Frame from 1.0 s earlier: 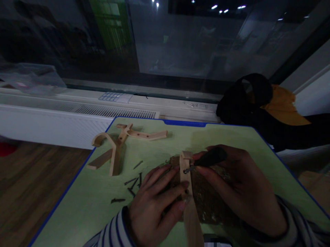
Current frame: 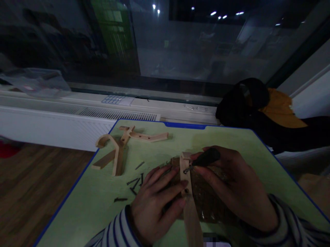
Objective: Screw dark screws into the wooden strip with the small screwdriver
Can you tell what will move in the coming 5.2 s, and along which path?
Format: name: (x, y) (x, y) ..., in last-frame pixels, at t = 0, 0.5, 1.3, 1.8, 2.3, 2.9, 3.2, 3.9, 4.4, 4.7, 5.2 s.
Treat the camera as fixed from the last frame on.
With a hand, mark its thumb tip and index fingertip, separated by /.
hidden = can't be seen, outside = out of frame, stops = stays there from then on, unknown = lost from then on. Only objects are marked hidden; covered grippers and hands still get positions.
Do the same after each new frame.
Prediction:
small black-handled screwdriver: (205, 158) (203, 156) (199, 151) (200, 153) (202, 152) (201, 153) (200, 154) (199, 152) (198, 153) (198, 154) (196, 155)
dark screw: (186, 171) (186, 172) hidden hidden (190, 177) hidden hidden hidden hidden hidden (189, 179)
left hand: (181, 199)/(188, 185) (176, 177)/(178, 174) (188, 166)/(191, 165) (196, 167)/(193, 162) (195, 163)/(193, 163) (199, 168)/(192, 163) (196, 167)/(191, 164) (193, 165)/(188, 165) (194, 167)/(189, 164) stops
right hand: (199, 169)/(201, 153) (199, 169)/(202, 150) (200, 163)/(198, 129) (199, 160)/(192, 145) (200, 162)/(195, 142) (201, 161)/(195, 142) (203, 164)/(195, 141) (200, 164)/(196, 137) (201, 164)/(193, 143) (200, 165)/(193, 143) (201, 166)/(191, 146)

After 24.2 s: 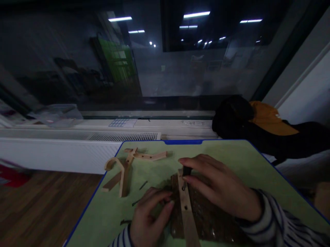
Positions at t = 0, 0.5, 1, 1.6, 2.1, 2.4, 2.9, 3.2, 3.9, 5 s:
dark screw: (184, 188) (185, 193) (186, 198) (184, 198) stops
left hand: (170, 202)/(173, 196) (187, 187)/(184, 172) (192, 184)/(188, 173) (193, 183)/(189, 180) (188, 181)/(188, 178) (188, 182)/(186, 177) (187, 182)/(187, 177) (187, 181)/(186, 179) (187, 183)/(186, 176) (187, 182)/(187, 180)

